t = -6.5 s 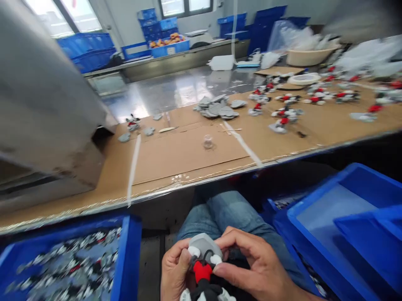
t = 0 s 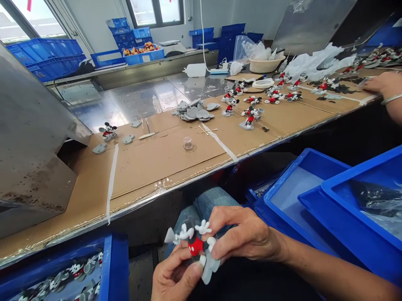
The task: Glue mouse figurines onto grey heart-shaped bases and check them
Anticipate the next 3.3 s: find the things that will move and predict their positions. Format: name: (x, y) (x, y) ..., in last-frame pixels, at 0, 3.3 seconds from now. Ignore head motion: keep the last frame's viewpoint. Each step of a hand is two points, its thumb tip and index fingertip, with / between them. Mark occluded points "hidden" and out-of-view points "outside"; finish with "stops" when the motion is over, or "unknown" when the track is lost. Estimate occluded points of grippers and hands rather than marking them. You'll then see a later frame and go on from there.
mouse figurine on grey heart-shaped base: (196, 247) (213, 276)
right hand: (220, 263)/(213, 260) (210, 260)/(197, 254)

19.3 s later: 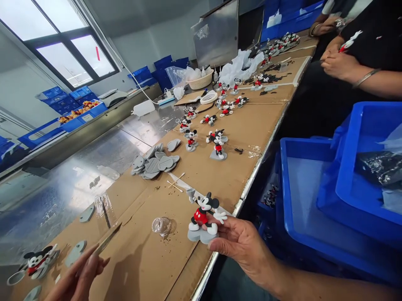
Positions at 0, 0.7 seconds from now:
right hand: (208, 244)/(200, 223) (207, 241)/(199, 213)

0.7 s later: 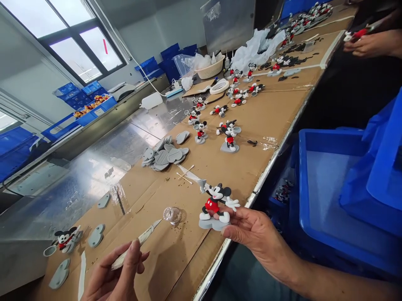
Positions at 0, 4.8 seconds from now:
mouse figurine on grey heart-shaped base: (214, 207) (210, 215)
right hand: (219, 232)/(211, 205) (218, 249)/(215, 232)

